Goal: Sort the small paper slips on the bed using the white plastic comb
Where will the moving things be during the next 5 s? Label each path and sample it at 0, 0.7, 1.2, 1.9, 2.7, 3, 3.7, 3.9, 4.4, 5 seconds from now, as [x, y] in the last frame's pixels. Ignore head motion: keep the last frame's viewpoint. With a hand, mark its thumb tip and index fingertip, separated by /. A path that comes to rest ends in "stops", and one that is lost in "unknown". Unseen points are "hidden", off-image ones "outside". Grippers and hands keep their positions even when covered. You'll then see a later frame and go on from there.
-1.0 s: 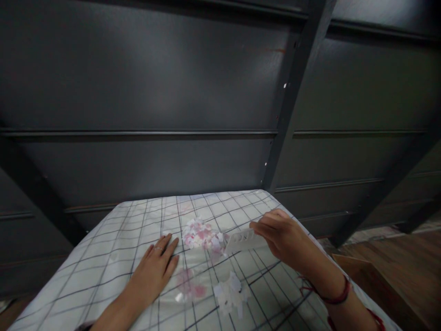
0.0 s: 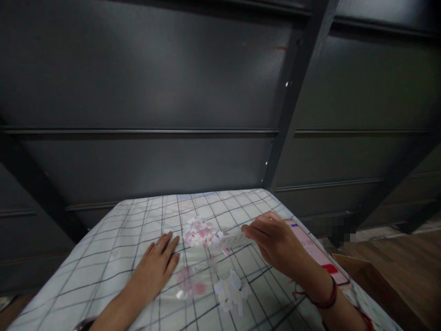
white plastic comb: [233, 241] [238, 247] [225, 253] [248, 239] [251, 232] [248, 237] [246, 247] [249, 250] [246, 243] [245, 239]
right hand: [256, 231]/[242, 233] [253, 234]/[247, 242] [247, 240]/[238, 248] [263, 226]/[258, 232] [267, 222]/[261, 229] [264, 227]/[258, 233] [259, 233]/[257, 241] [262, 232]/[259, 241] [263, 228]/[257, 235] [260, 228]/[253, 232]

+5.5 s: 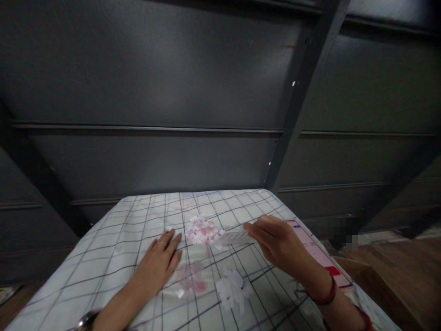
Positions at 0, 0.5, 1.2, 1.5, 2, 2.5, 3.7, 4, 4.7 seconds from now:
white plastic comb: [235, 238] [238, 236] [242, 245] [245, 245] [252, 233] [245, 239] [234, 246] [247, 244] [223, 254]
right hand: [256, 232]/[244, 230] [260, 231]/[248, 230] [259, 232]/[254, 239] [260, 232]/[258, 242] [267, 223]/[264, 229] [264, 228]/[258, 233] [254, 236]/[246, 242] [261, 232]/[256, 237] [248, 245]/[237, 245]

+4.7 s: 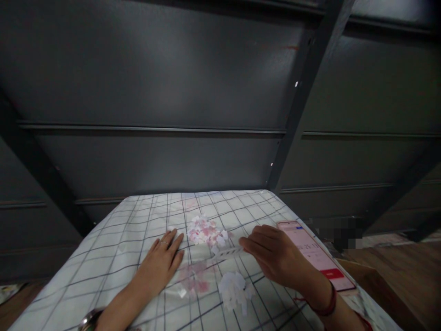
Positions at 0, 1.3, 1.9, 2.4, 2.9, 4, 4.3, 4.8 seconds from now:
white plastic comb: [227, 254] [240, 235] [238, 239] [240, 238] [239, 237] [240, 247] [236, 253] [248, 255]
right hand: [252, 245]/[240, 246] [260, 230]/[248, 231] [260, 232]/[246, 233] [260, 231]/[248, 232] [261, 229]/[249, 232] [257, 236]/[249, 241] [255, 241]/[247, 246] [261, 240]/[255, 245]

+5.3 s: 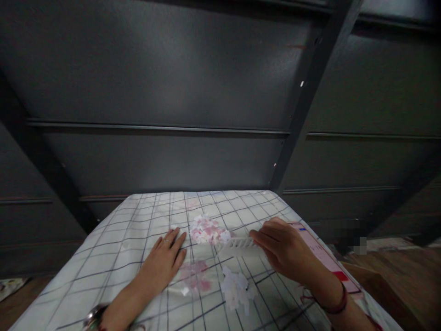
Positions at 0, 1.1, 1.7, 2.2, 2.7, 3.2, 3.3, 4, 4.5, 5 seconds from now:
white plastic comb: [240, 245] [240, 242] [242, 243] [246, 239] [244, 244] [245, 240] [244, 240] [247, 249] stops
right hand: [261, 238]/[250, 241] [260, 236]/[250, 236] [262, 234]/[251, 237] [264, 231]/[254, 232] [262, 236]/[253, 240] [263, 231]/[253, 232] [262, 232]/[252, 233] [264, 236]/[260, 245] stops

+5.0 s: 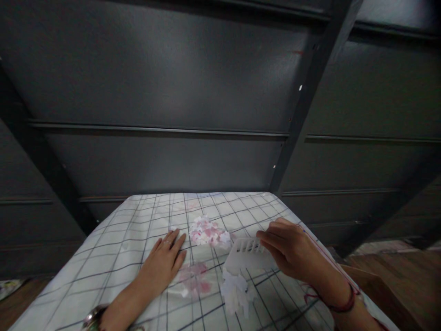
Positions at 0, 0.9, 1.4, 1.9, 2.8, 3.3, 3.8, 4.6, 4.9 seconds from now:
white plastic comb: [249, 253] [240, 240] [237, 244] [252, 242] [252, 243] [248, 240] [260, 243] [253, 243] [238, 252]
right hand: [265, 239]/[261, 247] [263, 236]/[250, 234] [263, 242]/[246, 238] [270, 233]/[259, 233] [269, 234]/[259, 233] [269, 235]/[256, 232] [279, 231]/[270, 235] [270, 232]/[261, 234] [262, 245]/[247, 246]

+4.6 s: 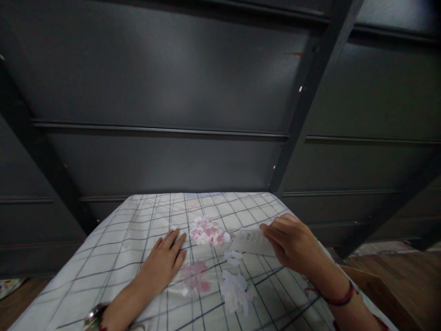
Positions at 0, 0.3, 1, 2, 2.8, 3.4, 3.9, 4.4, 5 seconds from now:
white plastic comb: [253, 242] [238, 251] [244, 248] [241, 242] [245, 240] [250, 245] [250, 237] [250, 236] [258, 243]
right hand: [270, 232]/[261, 234] [262, 244]/[247, 245] [271, 244]/[257, 244] [268, 239]/[253, 238] [266, 231]/[261, 238] [267, 232]/[263, 239] [270, 229]/[257, 230] [271, 228]/[259, 230] [273, 231]/[267, 237]

